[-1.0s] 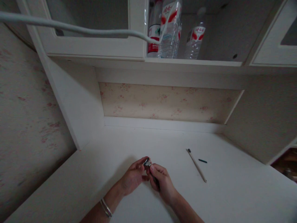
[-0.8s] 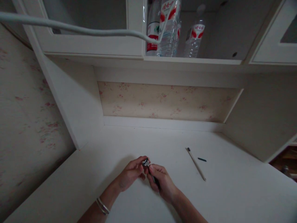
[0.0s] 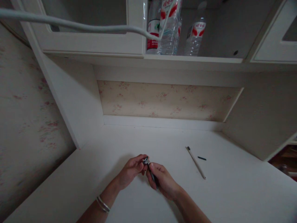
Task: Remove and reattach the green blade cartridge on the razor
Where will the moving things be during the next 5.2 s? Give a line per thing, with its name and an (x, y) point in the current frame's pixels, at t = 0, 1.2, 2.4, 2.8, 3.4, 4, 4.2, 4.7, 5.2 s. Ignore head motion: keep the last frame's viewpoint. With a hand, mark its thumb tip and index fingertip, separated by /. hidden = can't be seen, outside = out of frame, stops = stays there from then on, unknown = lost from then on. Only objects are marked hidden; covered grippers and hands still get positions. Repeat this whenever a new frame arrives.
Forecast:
razor with green blade cartridge: (151, 172) (151, 170) (150, 166) (154, 162) stops
left hand: (143, 164)/(149, 158) (145, 159)/(146, 157) (145, 160)/(146, 155) (145, 158)/(147, 157) (148, 163)/(152, 163) (150, 165)/(153, 166) (150, 166)/(153, 167) stops
right hand: (152, 162)/(145, 174) (150, 162)/(144, 163) (147, 164)/(145, 160) (152, 160)/(151, 157) stops

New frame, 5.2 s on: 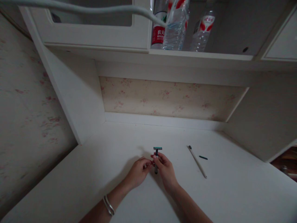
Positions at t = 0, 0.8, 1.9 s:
razor with green blade cartridge: (156, 159) (181, 148) (186, 158)
right hand: (154, 156)/(153, 154) (179, 147)/(180, 145) (207, 159)/(207, 155)

